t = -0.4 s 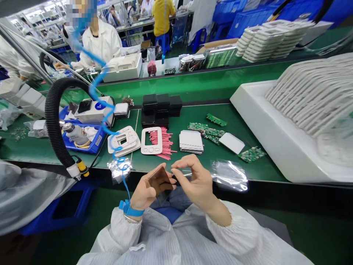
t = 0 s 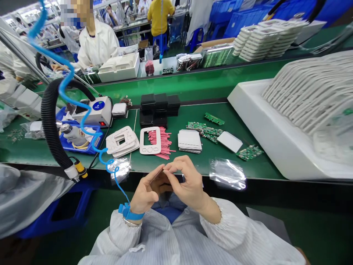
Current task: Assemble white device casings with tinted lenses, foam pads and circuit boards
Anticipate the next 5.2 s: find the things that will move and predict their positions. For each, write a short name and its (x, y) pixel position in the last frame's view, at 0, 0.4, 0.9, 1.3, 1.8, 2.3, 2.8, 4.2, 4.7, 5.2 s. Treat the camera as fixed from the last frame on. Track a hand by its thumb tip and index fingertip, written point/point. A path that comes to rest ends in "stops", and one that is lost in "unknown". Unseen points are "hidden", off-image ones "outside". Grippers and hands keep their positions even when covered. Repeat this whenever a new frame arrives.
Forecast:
dark tinted lens: (161, 182) (161, 182) (161, 182) (162, 182) (156, 181) (150, 179) (156, 182) (147, 196) (148, 195) (147, 191)
left hand: (158, 197)/(164, 167) (161, 199)/(163, 166) (161, 197)/(164, 166) (162, 198)/(164, 166) (144, 178)/(159, 162) (136, 169)/(158, 163) (146, 181)/(159, 163) (132, 195)/(158, 195) (132, 193)/(159, 192) (133, 188)/(159, 187)
right hand: (170, 170)/(171, 176) (171, 171)/(170, 177) (171, 172)/(170, 180) (172, 171)/(169, 177) (171, 170)/(173, 174) (168, 168)/(169, 169) (168, 168)/(167, 171) (152, 212)/(151, 184) (152, 209)/(151, 181) (151, 210)/(152, 174)

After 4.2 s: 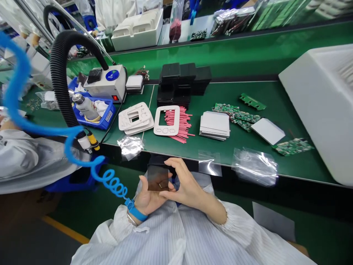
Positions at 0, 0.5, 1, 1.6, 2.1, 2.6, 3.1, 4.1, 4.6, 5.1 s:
dark tinted lens: (158, 175) (159, 174) (159, 170) (159, 171) (160, 172) (164, 178) (165, 178) (165, 176) (166, 175) (163, 172)
small clear protective film: (210, 163) (210, 163) (210, 163) (210, 163) (210, 163) (210, 163) (210, 163) (210, 163) (210, 163) (197, 167)
left hand: (142, 172)/(170, 176) (142, 170)/(171, 173) (144, 165)/(172, 168) (165, 194)/(163, 155) (154, 185)/(177, 174) (146, 173)/(180, 182) (145, 172)/(182, 184) (147, 169)/(183, 181) (146, 167)/(182, 179) (147, 168)/(168, 153)
right hand: (162, 190)/(164, 164) (162, 188)/(165, 162) (162, 188)/(168, 154) (164, 184)/(169, 164) (176, 169)/(174, 153) (177, 162)/(180, 159) (173, 163)/(168, 161) (177, 158)/(179, 165) (223, 171)/(223, 174) (205, 169)/(207, 173)

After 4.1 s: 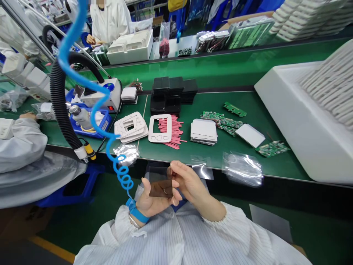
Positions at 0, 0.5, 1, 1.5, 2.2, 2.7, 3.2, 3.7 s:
dark tinted lens: (161, 182) (161, 181) (158, 179) (159, 177) (160, 175) stops
small clear protective film: (202, 169) (202, 169) (190, 172) (171, 173) (163, 176) stops
left hand: (143, 176)/(177, 186) (142, 174)/(176, 184) (143, 175)/(163, 160) (142, 162)/(163, 157) (141, 160)/(165, 156) (142, 160)/(165, 156) (141, 161)/(165, 157) (166, 177)/(163, 157)
right hand: (171, 164)/(173, 170) (214, 174)/(214, 178) (196, 173)/(198, 177) (180, 177)/(182, 178) (170, 175)/(173, 180) (168, 175)/(171, 180) (168, 176)/(172, 182) (172, 173)/(174, 177)

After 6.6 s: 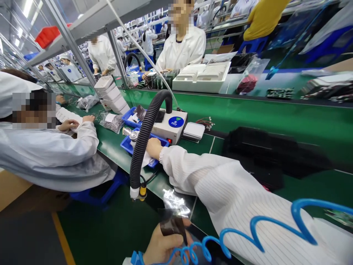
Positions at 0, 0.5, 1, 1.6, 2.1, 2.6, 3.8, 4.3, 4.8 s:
dark tinted lens: hidden (168, 234) (226, 254) (212, 229) (209, 223) stops
black pen: hidden hidden (259, 187) outside outside outside outside outside (174, 168)
right hand: (144, 150)/(145, 146) (149, 141)/(150, 137) (238, 195)/(239, 199) outside outside (298, 263)/(296, 264) outside outside outside

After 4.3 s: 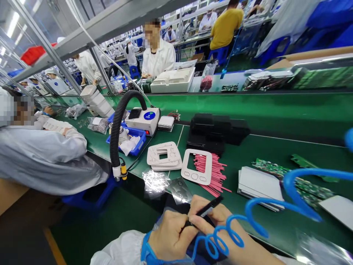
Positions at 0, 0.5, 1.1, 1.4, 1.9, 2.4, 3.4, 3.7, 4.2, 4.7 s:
dark tinted lens: (179, 191) (179, 191) (177, 189) (177, 186) (153, 211) (139, 216) (139, 207) (141, 201) (144, 194) (142, 190)
black pen: (205, 210) (144, 147) hidden hidden hidden (130, 143) stops
left hand: (195, 227)/(192, 242) (146, 143)/(152, 157) (145, 150)/(140, 147) (147, 149)/(142, 144) (134, 211)/(148, 184) (133, 195)/(144, 190) (141, 200)/(144, 192) (146, 196)/(148, 188) (149, 191)/(152, 190) (145, 187)/(148, 183)
right hand: (191, 217)/(190, 224) (191, 199)/(187, 203) (180, 206)/(180, 192) (184, 197)/(180, 200) (169, 205)/(173, 213) (165, 188)/(167, 191) (155, 187)/(156, 191) (154, 187)/(155, 189) (154, 190)/(156, 192) (156, 188)/(157, 192)

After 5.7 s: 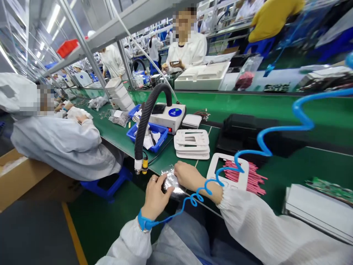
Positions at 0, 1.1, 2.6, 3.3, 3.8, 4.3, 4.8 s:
dark tinted lens: (164, 186) (219, 220) (215, 212) (231, 228) (218, 216) (219, 208) (222, 214)
small clear protective film: hidden hidden (261, 237) (274, 241) (261, 222) (269, 252) (263, 245)
left hand: (172, 188)/(169, 175) (211, 193)/(228, 200) (235, 217)/(229, 224) (260, 237)/(251, 246) (240, 221)/(236, 229) (242, 214)/(235, 218) (243, 219)/(238, 226)
right hand: (178, 174)/(176, 175) (280, 230)/(280, 218) (286, 240)/(288, 247) (286, 226)/(278, 225) (291, 242)/(285, 247) (280, 248)/(277, 247) (296, 223)/(248, 229)

